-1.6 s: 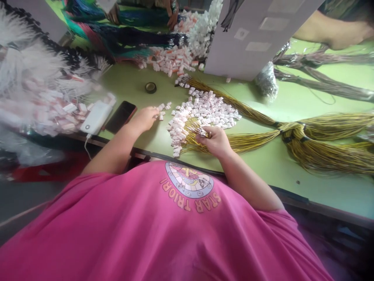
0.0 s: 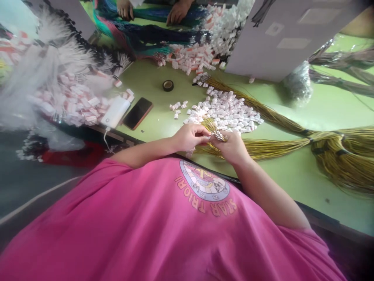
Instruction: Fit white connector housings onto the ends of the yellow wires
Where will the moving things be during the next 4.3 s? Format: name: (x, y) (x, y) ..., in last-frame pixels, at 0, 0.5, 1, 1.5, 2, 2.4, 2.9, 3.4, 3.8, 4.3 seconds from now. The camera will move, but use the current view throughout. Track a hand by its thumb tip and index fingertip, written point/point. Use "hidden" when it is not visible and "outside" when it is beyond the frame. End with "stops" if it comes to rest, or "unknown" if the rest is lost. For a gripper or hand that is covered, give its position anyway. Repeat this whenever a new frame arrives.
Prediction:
left hand: (210, 140)/(210, 140) (173, 108)/(174, 104) (179, 111)/(182, 107) (206, 136)/(207, 132) (208, 139)/(208, 136) (209, 139)/(207, 139) (209, 139)/(208, 139) (186, 127)/(188, 123) (178, 120)/(178, 118) (203, 132)/(203, 131)

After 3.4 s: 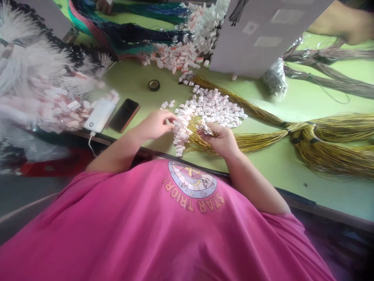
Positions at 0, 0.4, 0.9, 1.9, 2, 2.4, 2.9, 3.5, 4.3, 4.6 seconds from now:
left hand: (174, 127)/(176, 124) (167, 120)/(167, 118) (191, 132)/(190, 130) (196, 140)/(197, 139) (196, 140)/(197, 139) (198, 139)/(198, 137) (194, 136)/(195, 135) (198, 141)/(196, 143) (173, 119)/(174, 116) (193, 136)/(191, 132)
right hand: (200, 136)/(199, 137) (199, 137)/(201, 141) (200, 137)/(204, 140) (197, 141)/(202, 144) (197, 141)/(202, 144) (199, 140)/(202, 143) (200, 139)/(205, 144) (196, 141)/(202, 145) (200, 137)/(201, 140) (201, 137)/(205, 141)

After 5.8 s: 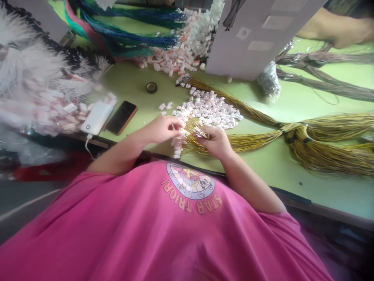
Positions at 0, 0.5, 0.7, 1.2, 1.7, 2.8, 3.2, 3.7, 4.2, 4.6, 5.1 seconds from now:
left hand: (180, 131)/(181, 128) (165, 117)/(167, 116) (177, 125)/(179, 121) (191, 133)/(191, 130) (192, 136)/(192, 135) (174, 118)/(174, 112) (189, 136)/(191, 132) (192, 138)/(190, 131) (196, 140)/(193, 134) (171, 118)/(174, 114) (163, 113)/(164, 111)
right hand: (195, 137)/(195, 140) (199, 138)/(201, 141) (198, 138)/(201, 141) (199, 136)/(206, 142) (197, 142)/(201, 146) (200, 137)/(201, 139) (200, 139)/(201, 141) (199, 138)/(206, 144) (196, 139)/(199, 142) (197, 138)/(196, 138) (198, 140)/(199, 143)

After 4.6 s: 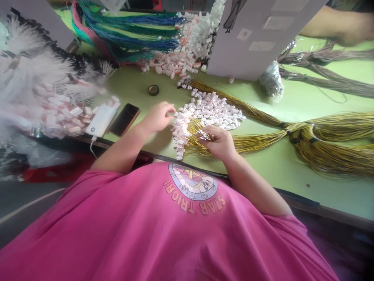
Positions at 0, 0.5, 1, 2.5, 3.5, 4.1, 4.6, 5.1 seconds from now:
left hand: (173, 120)/(176, 115) (165, 115)/(166, 113) (193, 133)/(191, 130) (192, 139)/(194, 137) (183, 130)/(185, 130) (175, 117)/(178, 113) (195, 136)/(194, 133) (195, 137)/(196, 134)
right hand: (199, 139)/(198, 139) (200, 141)/(201, 144) (200, 140)/(203, 143) (196, 140)/(198, 146) (197, 138)/(197, 142) (199, 139)/(198, 140) (200, 138)/(203, 141) (200, 139)/(206, 143)

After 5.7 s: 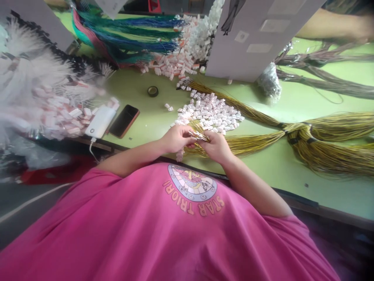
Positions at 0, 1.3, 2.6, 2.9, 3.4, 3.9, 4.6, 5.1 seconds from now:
left hand: (197, 140)/(196, 139) (189, 126)/(189, 126) (193, 138)/(192, 138) (171, 108)/(171, 108) (190, 126)/(189, 119) (195, 137)/(196, 132) (177, 111)/(183, 107) (188, 120)/(189, 117)

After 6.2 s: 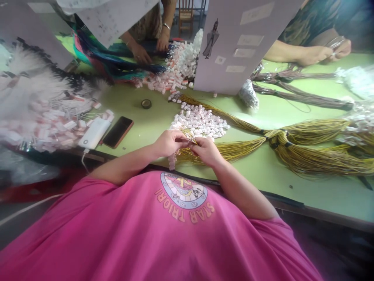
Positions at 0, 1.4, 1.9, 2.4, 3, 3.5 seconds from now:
heap of white connector housings: (200, 121) (180, 118) (158, 120) (158, 124) stops
left hand: (188, 145)/(186, 145) (182, 126)/(188, 122) (165, 125)/(166, 127) (161, 126)/(163, 125) (178, 136)/(179, 135) (183, 147)/(182, 141)

